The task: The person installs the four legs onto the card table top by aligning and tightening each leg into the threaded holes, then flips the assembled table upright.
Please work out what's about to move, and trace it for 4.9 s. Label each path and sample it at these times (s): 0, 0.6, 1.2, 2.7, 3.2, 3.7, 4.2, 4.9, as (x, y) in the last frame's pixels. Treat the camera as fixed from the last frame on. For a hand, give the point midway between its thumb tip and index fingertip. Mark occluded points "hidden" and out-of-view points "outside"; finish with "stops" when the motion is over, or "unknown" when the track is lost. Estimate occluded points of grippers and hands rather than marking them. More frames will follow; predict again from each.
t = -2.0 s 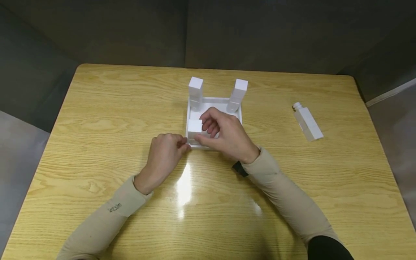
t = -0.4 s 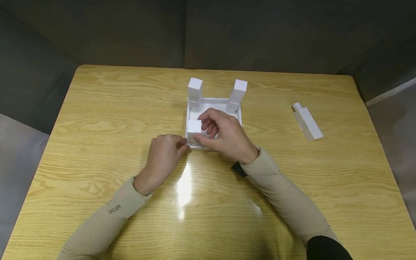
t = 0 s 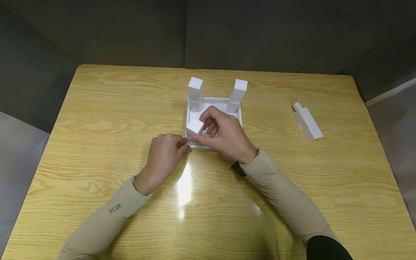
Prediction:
right hand: (203, 131) (203, 129) (204, 131) (198, 131) (211, 125) (235, 121) (255, 114) (278, 115)

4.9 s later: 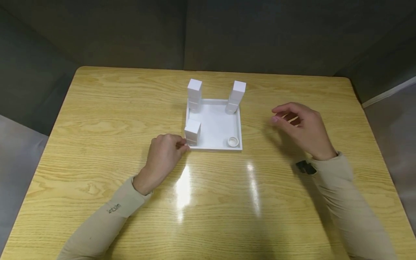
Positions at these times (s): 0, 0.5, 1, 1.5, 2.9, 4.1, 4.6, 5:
white square table leg: (305, 122) (305, 122) (305, 122) (305, 122) (305, 121) (316, 98) (306, 100) (288, 106)
right hand: (276, 116) (293, 114) (306, 117) (316, 118) (312, 128) (321, 97) (311, 96) (292, 104)

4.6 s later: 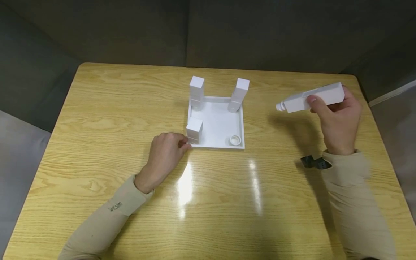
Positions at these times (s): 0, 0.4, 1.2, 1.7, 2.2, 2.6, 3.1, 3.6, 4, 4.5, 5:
white square table leg: (312, 98) (293, 105) (269, 118) (258, 123) (251, 127) (247, 128) (245, 129) stops
right hand: (317, 94) (296, 102) (273, 115) (262, 121) (255, 124) (251, 126) (243, 128) (249, 133) (254, 132) (250, 131) (249, 133)

